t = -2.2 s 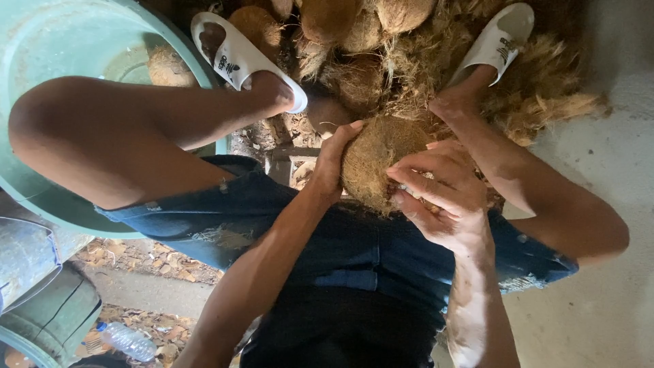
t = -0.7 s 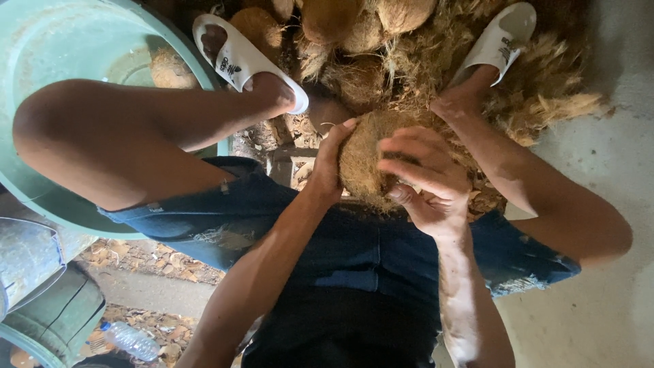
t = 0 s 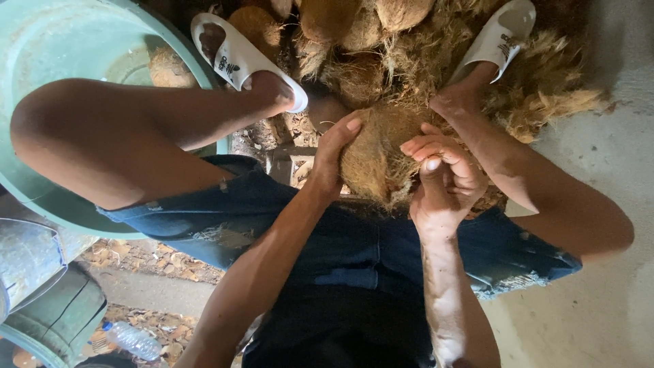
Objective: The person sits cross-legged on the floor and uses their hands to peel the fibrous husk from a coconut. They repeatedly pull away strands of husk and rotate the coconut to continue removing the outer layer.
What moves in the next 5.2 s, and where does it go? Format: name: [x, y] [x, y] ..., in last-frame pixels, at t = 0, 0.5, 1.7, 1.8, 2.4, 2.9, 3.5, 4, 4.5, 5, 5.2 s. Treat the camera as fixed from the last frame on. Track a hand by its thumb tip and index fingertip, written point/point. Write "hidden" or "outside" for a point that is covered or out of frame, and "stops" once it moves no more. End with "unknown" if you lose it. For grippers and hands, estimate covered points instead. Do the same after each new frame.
brown fibrous coconut: [382, 156] [384, 157] [381, 154] [381, 155] [374, 151] [371, 154] [367, 145] [374, 144] [383, 147] [428, 159] [417, 152]
tuft of husk fibers: hidden hidden [439, 164] [470, 159] hidden hidden hidden hidden hidden hidden hidden
left hand: [361, 120]/[371, 105] [361, 123]/[372, 108] [357, 120]/[369, 108] [351, 118]/[368, 111] [335, 107]/[366, 110] [338, 107]/[362, 116] [331, 110]/[357, 115] [335, 108]/[364, 114] [354, 115]/[363, 105] [346, 128]/[355, 105] [354, 103]/[347, 93]
right hand: [432, 157]/[417, 159] [426, 185]/[410, 144] [449, 164]/[436, 164] [473, 163]/[450, 162] [495, 39]/[500, 48] [466, 37]/[466, 28] [436, 44]/[444, 38] [441, 48]/[446, 37] [454, 99]/[390, 88] [447, 110]/[438, 97] [435, 130]/[431, 102]

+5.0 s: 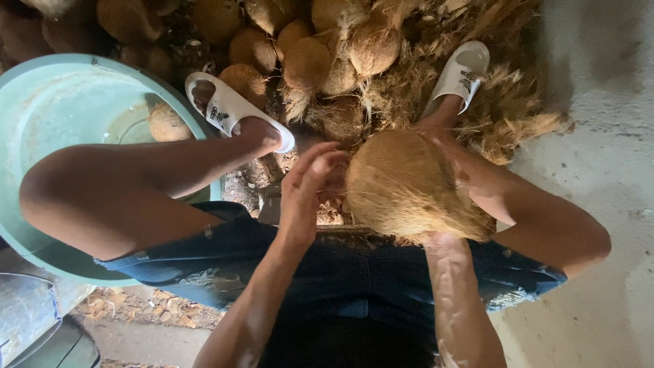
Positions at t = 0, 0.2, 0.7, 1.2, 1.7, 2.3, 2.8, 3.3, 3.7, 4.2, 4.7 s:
brown fibrous coconut: [402, 185] [390, 180] [362, 187] [362, 190] [362, 187] stops
left hand: [323, 163]/[332, 142] [329, 141]/[326, 133] [314, 144]/[354, 147] [325, 144]/[359, 149] [333, 148]/[357, 146] [331, 151]/[358, 151] [332, 150]/[359, 152] stops
right hand: [409, 141]/[405, 130] [400, 160]/[399, 135] [415, 198]/[421, 170] [379, 255]/[369, 237] [377, 243]/[369, 238] [369, 219]/[366, 216] [365, 233]/[356, 228] [375, 213]/[371, 216] [378, 225]/[368, 210] [365, 232]/[354, 221] [377, 208]/[370, 202]

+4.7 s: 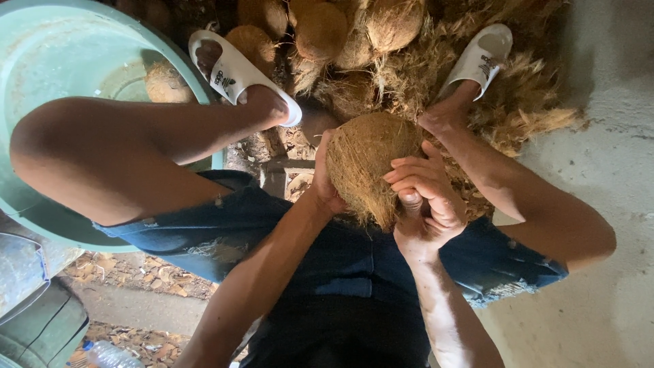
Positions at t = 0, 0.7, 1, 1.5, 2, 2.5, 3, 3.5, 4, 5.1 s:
brown fibrous coconut: [373, 166] [372, 166] [375, 166] [369, 170] [372, 176] [366, 190] [370, 183] [374, 175] [385, 161] [394, 168]
tuft of husk fibers: hidden [413, 177] [440, 178] [507, 127] [456, 91] [431, 85] hidden hidden hidden hidden
left hand: [349, 131]/[376, 138] [348, 130]/[376, 139] [348, 131]/[376, 139] [349, 133]/[376, 142] [353, 133]/[379, 145] [346, 137]/[371, 148] [340, 143]/[365, 140] [344, 135]/[366, 134] [355, 116]/[381, 132] [338, 102]/[396, 126]
right hand: [406, 195]/[393, 189] [438, 173]/[421, 174] [469, 176]/[456, 176] [536, 124]/[523, 126] [469, 87]/[470, 91] [427, 86]/[432, 85] [415, 72]/[418, 69] [421, 81]/[426, 80] [472, 134]/[401, 103] [418, 121]/[405, 111]

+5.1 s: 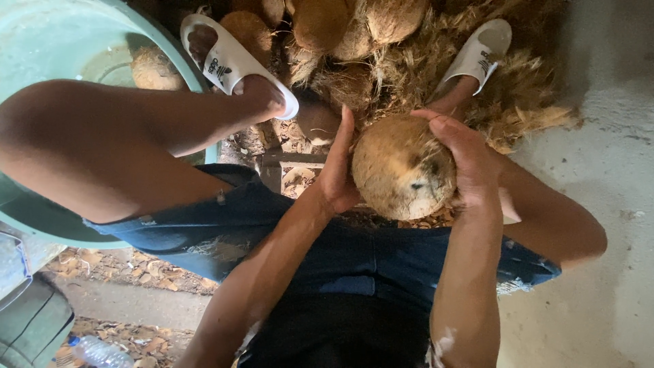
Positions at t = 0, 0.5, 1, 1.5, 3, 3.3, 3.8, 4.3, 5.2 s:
brown fibrous coconut: [404, 168] [412, 178] [392, 152] [392, 153] [397, 160] [396, 162] [396, 163] [396, 164] [394, 159]
left hand: [352, 100]/[405, 124] [372, 126]/[407, 136] [347, 119]/[388, 121] [350, 120]/[389, 117] [362, 119]/[391, 121] [361, 118]/[390, 119] [358, 121]/[386, 122] [362, 122]/[387, 126] [356, 116]/[380, 115]
right hand: [430, 120]/[415, 109] [416, 157]/[404, 116] [416, 220]/[404, 196] [404, 217]/[389, 204] [428, 194]/[416, 196] [437, 185]/[422, 192] [408, 209]/[396, 191] [439, 187]/[423, 186] [421, 206]/[407, 180]

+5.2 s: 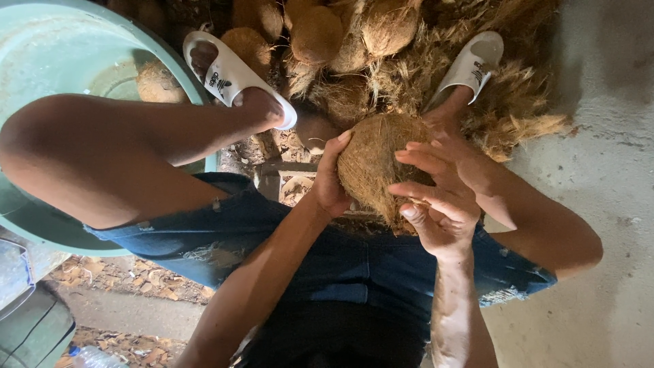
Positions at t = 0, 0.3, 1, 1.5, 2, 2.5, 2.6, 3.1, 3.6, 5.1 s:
brown fibrous coconut: [385, 166] [386, 167] [384, 163] [381, 160] [379, 163] [377, 165] [377, 164] [375, 176] [377, 176] [367, 179]
tuft of husk fibers: hidden [429, 188] [458, 185] [535, 151] [503, 70] hidden hidden hidden hidden hidden
left hand: [346, 125]/[372, 123] [349, 125]/[377, 126] [347, 125]/[373, 126] [334, 126]/[371, 126] [333, 127]/[368, 128] [336, 129]/[369, 130] [335, 127]/[367, 132] [337, 138]/[367, 145] [337, 138]/[367, 147] [354, 143]/[359, 130]
right hand: [404, 209]/[391, 185] [407, 199]/[400, 193] [471, 183]/[450, 188] [526, 161]/[516, 154] [498, 78]/[509, 65] [438, 79]/[439, 82] [430, 82]/[432, 83] [409, 94]/[413, 92] [413, 90]/[408, 94] [417, 163]/[386, 124]

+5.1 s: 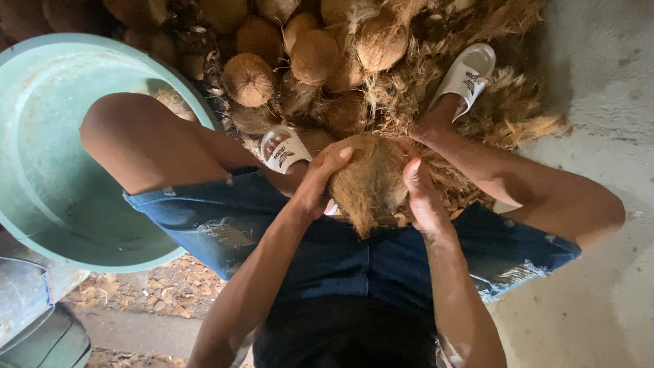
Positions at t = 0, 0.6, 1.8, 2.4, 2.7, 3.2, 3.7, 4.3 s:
left hand: [355, 147]/[360, 137] [343, 148]/[351, 139] [355, 128]/[361, 122] [346, 147]/[339, 124] [349, 150]/[328, 127] [354, 141]/[349, 133] [353, 142]/[349, 134] [348, 143]/[345, 135]
right hand: [411, 157]/[384, 127] [394, 170]/[377, 131] [386, 222]/[395, 127] [371, 217]/[390, 124] [374, 200]/[393, 124] [372, 200]/[373, 163] [366, 193]/[362, 188] [365, 192]/[361, 189]

